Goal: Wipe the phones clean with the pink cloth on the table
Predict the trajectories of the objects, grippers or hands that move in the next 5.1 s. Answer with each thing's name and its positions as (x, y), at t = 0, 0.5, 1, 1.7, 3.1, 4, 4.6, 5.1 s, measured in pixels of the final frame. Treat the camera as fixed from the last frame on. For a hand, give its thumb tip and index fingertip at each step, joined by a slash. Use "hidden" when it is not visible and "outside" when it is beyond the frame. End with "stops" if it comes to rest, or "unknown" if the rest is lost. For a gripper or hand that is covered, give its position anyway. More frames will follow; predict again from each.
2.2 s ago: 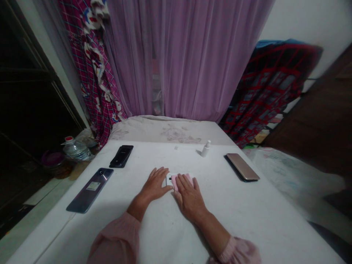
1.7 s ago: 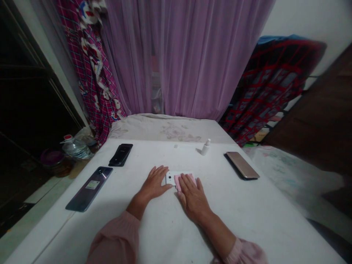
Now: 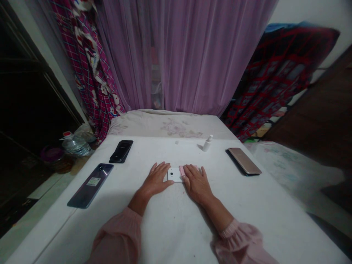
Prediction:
pink cloth: (184, 172) (180, 170) (178, 171) (178, 170) (183, 179) (181, 173) (186, 175) (184, 170)
right hand: (184, 176)/(183, 167) (180, 176)/(178, 166) (177, 176)/(175, 167) (177, 177)/(176, 167) (183, 189)/(181, 174) (182, 180)/(180, 168) (193, 171)/(192, 169) (192, 170)/(189, 168)

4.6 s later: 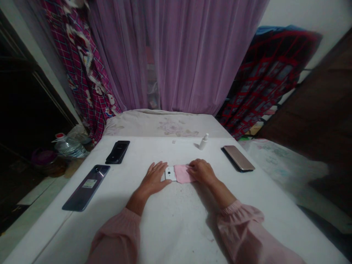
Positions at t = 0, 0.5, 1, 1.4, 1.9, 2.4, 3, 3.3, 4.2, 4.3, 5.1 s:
pink cloth: (183, 174) (181, 169) (180, 172) (179, 170) (177, 171) (177, 172) (178, 172) (181, 170) (183, 171) (183, 171) (181, 176)
white phone: (173, 174) (177, 175) (176, 175) (174, 175) (173, 174) (173, 175) (173, 174) (176, 174) (176, 174) (176, 174) (181, 176)
right hand: (190, 169)/(189, 168) (189, 168)/(186, 167) (186, 175)/(184, 176) (183, 166)/(183, 165) (178, 178)/(176, 171) (175, 185)/(176, 173) (178, 186)/(177, 173) (182, 182)/(180, 169) (191, 172)/(186, 164) (191, 172)/(185, 163) (187, 178)/(184, 178)

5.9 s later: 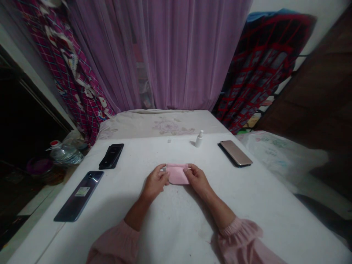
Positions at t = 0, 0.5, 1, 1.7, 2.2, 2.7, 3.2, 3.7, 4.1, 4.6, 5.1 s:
pink cloth: (177, 175) (175, 174) (176, 175) (176, 175) (174, 172) (178, 171) (176, 173) (178, 173) (176, 173) (177, 169) (179, 167)
white phone: (165, 172) (165, 172) (165, 172) (165, 172) (165, 172) (165, 172) (165, 172) (165, 172) (165, 172) (173, 173) (172, 174)
left hand: (170, 173)/(168, 167) (165, 176)/(165, 166) (167, 169)/(167, 167) (166, 181)/(170, 179) (165, 171)/(166, 168) (171, 179)/(177, 172) (171, 176)/(173, 171) (172, 177)/(174, 174) (166, 172)/(167, 169) (164, 174)/(166, 168) (165, 178)/(167, 170)
right hand: (183, 169)/(182, 169) (184, 175)/(182, 167) (184, 169)/(183, 167) (187, 180)/(183, 178) (184, 171)/(183, 171) (185, 169)/(183, 167) (181, 171)/(179, 171) (182, 170)/(181, 170) (184, 171)/(183, 169) (184, 173)/(178, 166) (180, 175)/(178, 165)

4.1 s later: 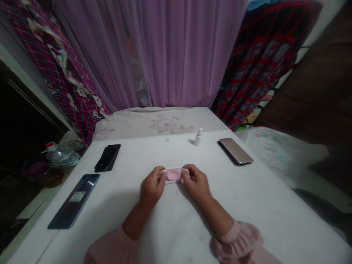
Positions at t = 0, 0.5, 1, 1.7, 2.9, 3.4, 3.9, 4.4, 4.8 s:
pink cloth: (174, 174) (176, 170) (178, 168) (179, 165) (180, 167) (182, 167) (181, 166) (177, 164) (173, 172)
white phone: (173, 180) (171, 175) (170, 176) (171, 176) (172, 176) (173, 176) (173, 175) (170, 173) (173, 172)
left hand: (164, 174)/(165, 170) (162, 175)/(164, 169) (164, 179)/(165, 171) (166, 182)/(167, 171) (165, 185)/(166, 171) stops
right hand: (183, 172)/(182, 170) (183, 173)/(176, 166) (179, 176)/(176, 165) (179, 179)/(178, 165) (176, 184)/(178, 167) (176, 185)/(179, 168) (178, 182)/(181, 166) (172, 179)/(175, 164) (173, 189)/(172, 171)

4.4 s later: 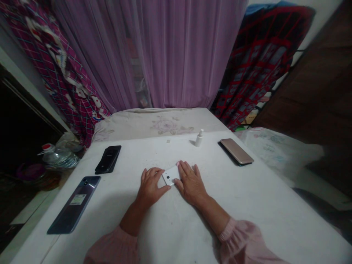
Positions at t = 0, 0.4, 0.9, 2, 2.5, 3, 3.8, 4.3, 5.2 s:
pink cloth: (179, 164) (176, 173) (169, 176) (187, 168) (184, 169) (184, 156) (177, 159) (180, 152) (169, 153)
white phone: (173, 174) (176, 173) (177, 171) (176, 173) (175, 173) (174, 160) (173, 160) (173, 157) (167, 158)
left hand: (167, 185)/(165, 172) (166, 185)/(165, 172) (166, 184)/(165, 171) (165, 185)/(165, 171) (165, 183)/(164, 170) (166, 168)/(164, 157) (167, 167)/(165, 155) (165, 163)/(165, 152) (165, 164)/(165, 153)
right hand: (175, 179)/(177, 164) (175, 190)/(174, 172) (169, 197)/(168, 176) (180, 183)/(184, 167) (178, 185)/(181, 169) (180, 168)/(182, 157) (174, 172)/(176, 159) (176, 162)/(178, 152) (169, 161)/(169, 152)

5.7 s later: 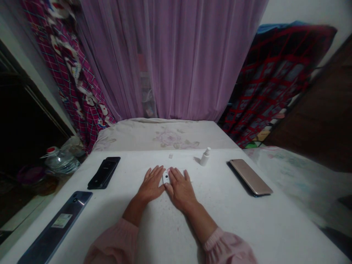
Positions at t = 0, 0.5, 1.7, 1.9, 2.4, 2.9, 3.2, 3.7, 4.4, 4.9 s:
pink cloth: (170, 172) (180, 168) (180, 169) (184, 169) (188, 177) (190, 180) (177, 182) (181, 180) (170, 178) (171, 174)
white phone: (168, 177) (173, 176) (173, 178) (174, 177) (175, 177) (176, 178) (175, 177) (175, 177) (170, 179) (170, 178)
right hand: (168, 182)/(169, 170) (175, 176)/(179, 167) (178, 174)/(179, 168) (181, 176)/(184, 167) (181, 186)/(188, 176) (184, 190)/(189, 178) (173, 198)/(177, 181) (175, 197)/(178, 180) (167, 190)/(169, 176) (167, 186)/(170, 173)

